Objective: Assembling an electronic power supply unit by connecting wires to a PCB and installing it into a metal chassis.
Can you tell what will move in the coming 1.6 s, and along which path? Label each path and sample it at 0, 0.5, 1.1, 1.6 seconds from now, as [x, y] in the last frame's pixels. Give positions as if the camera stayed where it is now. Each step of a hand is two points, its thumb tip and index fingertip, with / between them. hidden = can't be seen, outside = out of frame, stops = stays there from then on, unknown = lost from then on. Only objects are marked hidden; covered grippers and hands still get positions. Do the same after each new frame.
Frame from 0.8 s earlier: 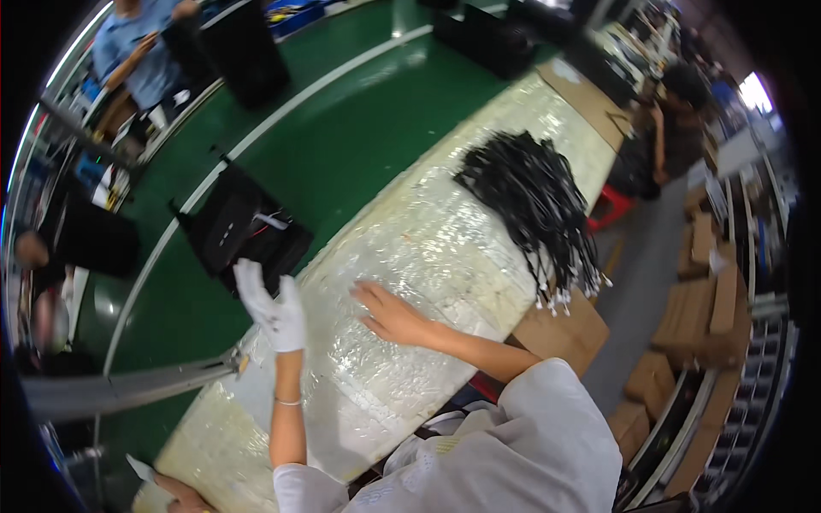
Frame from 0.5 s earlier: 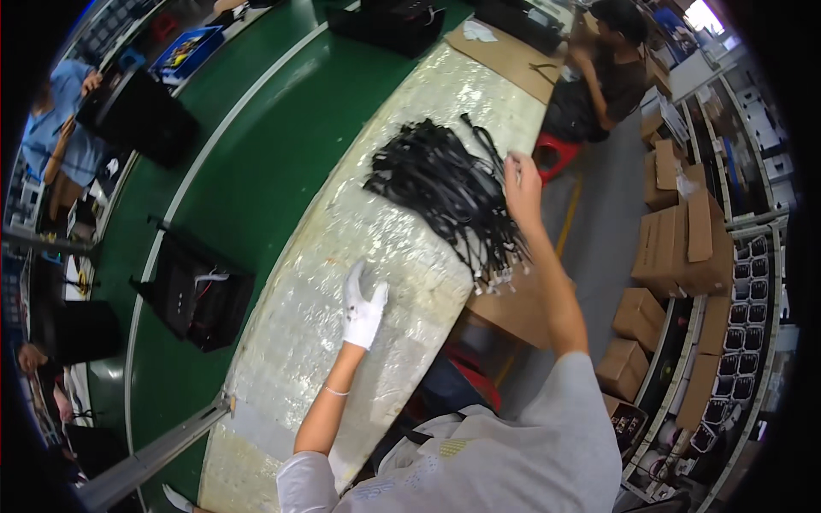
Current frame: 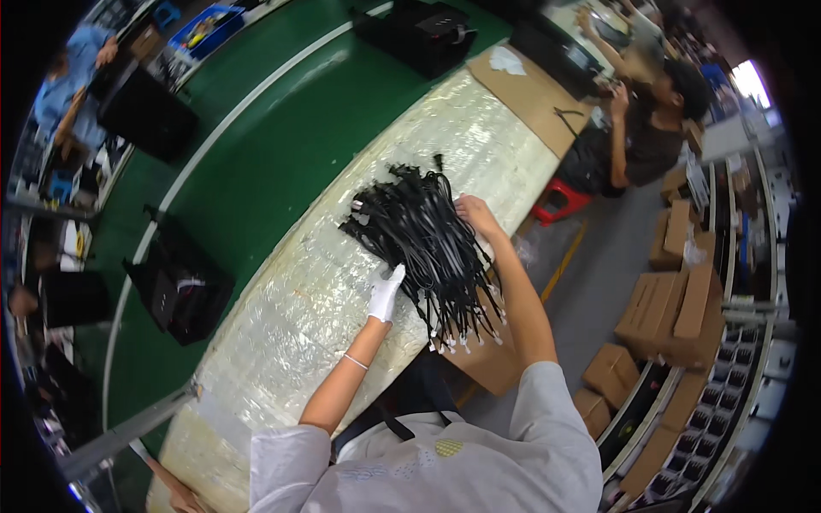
bundle of black cables: [423, 241] [401, 247] [397, 257] [397, 257]
left hand: [406, 264]/[386, 256] [410, 286]/[376, 271] [320, 285]/[331, 262] [310, 344]/[295, 315]
right hand: [464, 192]/[460, 201] [413, 197]/[422, 201] [365, 301]/[375, 280] [390, 334]/[398, 314]

